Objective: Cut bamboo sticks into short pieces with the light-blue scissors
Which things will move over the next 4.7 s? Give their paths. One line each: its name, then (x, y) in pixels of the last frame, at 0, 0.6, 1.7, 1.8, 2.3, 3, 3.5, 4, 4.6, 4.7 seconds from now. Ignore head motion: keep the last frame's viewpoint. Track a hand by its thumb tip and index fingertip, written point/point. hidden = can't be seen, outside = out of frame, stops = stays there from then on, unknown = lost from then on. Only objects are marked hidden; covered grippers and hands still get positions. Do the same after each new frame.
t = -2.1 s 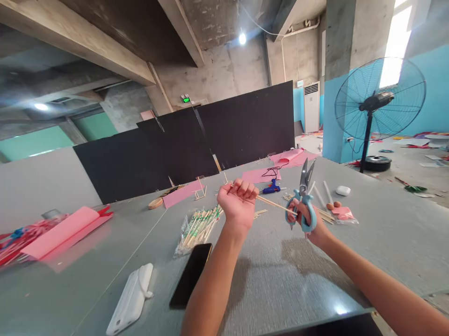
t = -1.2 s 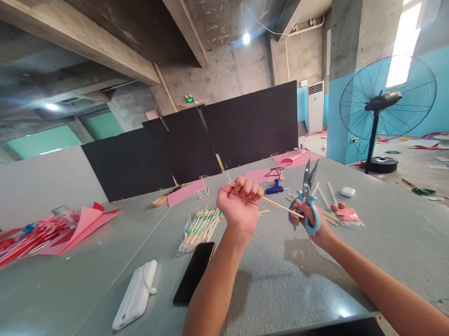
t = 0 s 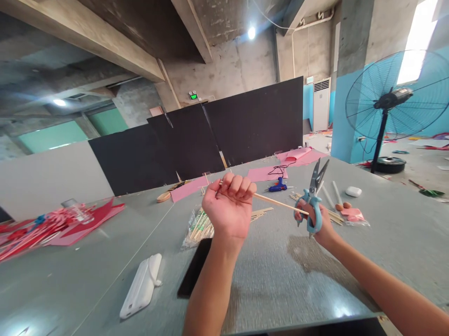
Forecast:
light-blue scissors: (312, 200) hidden (307, 211) stops
long bamboo stick: (267, 199) (269, 205) (285, 208) (285, 208) (285, 207) (285, 207) (286, 206) (288, 207) (296, 210) (297, 210)
left hand: (224, 178)/(221, 194) (219, 184)/(212, 198) (243, 183)/(237, 191) (243, 182)/(237, 191) (244, 184)/(237, 192) (243, 185)/(236, 193) (242, 186)/(236, 195) (244, 185)/(238, 195) (248, 186)/(242, 195) (249, 186)/(242, 195)

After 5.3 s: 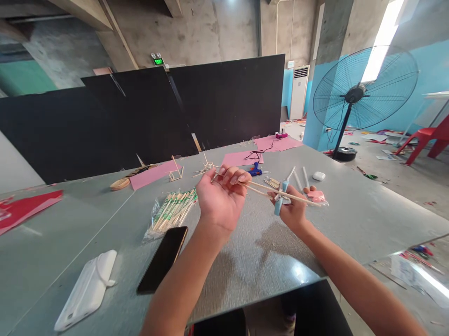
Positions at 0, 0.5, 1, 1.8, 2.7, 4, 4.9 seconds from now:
light-blue scissors: (282, 194) (274, 192) (280, 183) (268, 192) (261, 224) stops
long bamboo stick: (275, 190) (279, 178) (286, 159) (265, 173) (241, 233) (246, 232) (237, 224)
short bamboo stick: (248, 187) (231, 188) (237, 204) (245, 225) (245, 225) (245, 225) hidden
left hand: (220, 169)/(216, 177) (227, 166)/(223, 170) unknown
right hand: (272, 195)/(275, 198) (266, 191)/(272, 196) (271, 183)/(278, 194) (260, 196)/(269, 202) (257, 218)/(258, 222) (249, 220)/(252, 221) (261, 222)/(254, 223)

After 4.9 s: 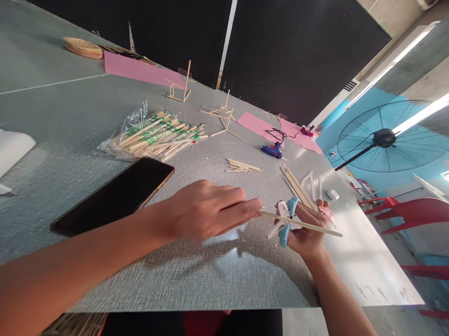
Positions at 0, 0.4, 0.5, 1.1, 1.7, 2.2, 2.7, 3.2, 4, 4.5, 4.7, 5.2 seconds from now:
light-blue scissors: (285, 220) (283, 223) (283, 223) (284, 221) (283, 220) (280, 218) (278, 218) (274, 217) (272, 214) (271, 216) (273, 212) (272, 212)
long bamboo stick: (291, 221) (290, 225) (291, 226) (292, 221) (294, 222) (291, 217) (286, 216) (285, 212) (282, 204) (277, 205) (274, 193) (277, 199)
left hand: (250, 213)/(258, 208) (249, 214)/(259, 211) (248, 213)/(258, 210) (248, 213)/(258, 210) (247, 214)/(259, 210) (247, 212)/(257, 207) (248, 208)/(256, 204) (248, 208)/(258, 203) (250, 205)/(256, 200) (250, 206)/(257, 202) (250, 199)/(254, 197) (250, 204)/(257, 199)
right hand: (283, 219)/(276, 216) (276, 218)/(274, 214) (276, 218)/(275, 215) (277, 219)/(276, 218) (276, 220)/(276, 219) (278, 219)/(279, 222) (278, 220)/(278, 222) (274, 219)/(276, 223) (270, 218)/(273, 220) (268, 217)/(270, 219) (270, 215)/(280, 226) (270, 216)/(274, 219)

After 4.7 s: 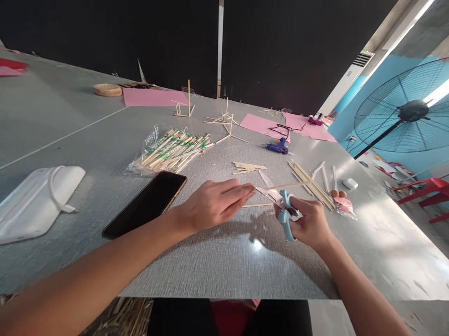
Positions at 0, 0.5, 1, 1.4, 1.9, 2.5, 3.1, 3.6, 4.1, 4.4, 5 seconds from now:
light-blue scissors: (281, 207) (279, 207) (280, 211) (280, 210) (280, 212) (281, 207) (280, 212) (280, 211) (280, 209) (278, 214) (280, 218)
long bamboo stick: (272, 189) (275, 194) (281, 204) (281, 204) (280, 203) (271, 187) (281, 200) (282, 195) (280, 197) (285, 208) (289, 214)
left hand: (250, 197)/(254, 195) (250, 201)/(257, 196) (251, 205)/(260, 198) (251, 206)/(260, 199) (251, 206)/(261, 200) (249, 199)/(254, 195) (251, 206)/(260, 199) (252, 204)/(260, 199) (251, 205)/(259, 202) (256, 211)/(260, 210) (259, 218)/(260, 217)
right hand: (278, 211)/(289, 220) (278, 212)/(282, 215) (280, 213)/(282, 214) (278, 213)/(280, 214) (278, 214)/(279, 216) (277, 211)/(289, 220) (276, 214)/(277, 216) (277, 213)/(279, 217) (280, 215)/(282, 219) (278, 216)/(281, 219) (289, 215)/(292, 223)

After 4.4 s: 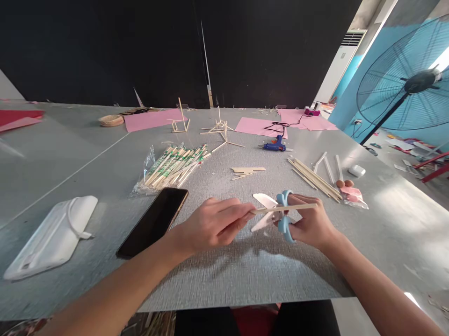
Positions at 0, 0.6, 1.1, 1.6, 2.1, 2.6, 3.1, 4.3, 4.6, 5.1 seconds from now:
long bamboo stick: (278, 209) (280, 215) (285, 219) (285, 218) (271, 202) (270, 203) (279, 225) (276, 213) (278, 217) (283, 234)
left hand: (248, 216)/(254, 214) (249, 223)/(253, 221) (253, 222)/(256, 227) (265, 228)/(267, 237) (257, 215)/(259, 226) (246, 210)/(253, 210) (253, 231)/(254, 241) (252, 221)/(259, 216) (254, 225)/(258, 225) (259, 236)/(252, 243)
right hand: (279, 215)/(283, 218) (289, 214)/(293, 221) (284, 217)/(286, 220) (283, 216)/(285, 220) (282, 214)/(289, 220) (284, 213)/(286, 217) (288, 218)/(298, 228) (281, 218)/(285, 221) (284, 216)/(290, 222) (291, 216)/(296, 223)

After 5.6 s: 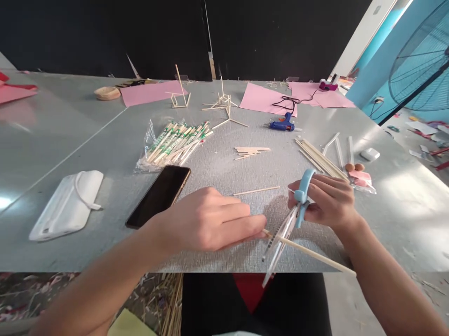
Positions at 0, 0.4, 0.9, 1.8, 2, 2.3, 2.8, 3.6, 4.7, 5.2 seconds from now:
light-blue scissors: (295, 213) (297, 210) (293, 198) (296, 199) (291, 200) (287, 204) (290, 215) (279, 191) (282, 194) (278, 192)
long bamboo stick: (298, 247) (302, 244) (298, 218) (308, 220) (300, 214) (294, 222) (311, 262) (269, 186) (284, 185) (276, 182)
left hand: (258, 227)/(257, 229) (263, 229)/(264, 230) (256, 207)/(256, 210) (268, 221)/(276, 209) (260, 217)/(264, 215) (256, 217)/(260, 212) (263, 250)/(277, 250) (259, 194)/(262, 191) (263, 203)/(276, 209) (248, 195)/(260, 191)
right hand: (288, 195)/(292, 198) (289, 192)/(291, 195) (294, 192)/(291, 196) (292, 195)/(293, 195) (291, 198)/(291, 199) (292, 198)/(290, 203) (291, 200)/(292, 209) (287, 197)/(296, 205) stops

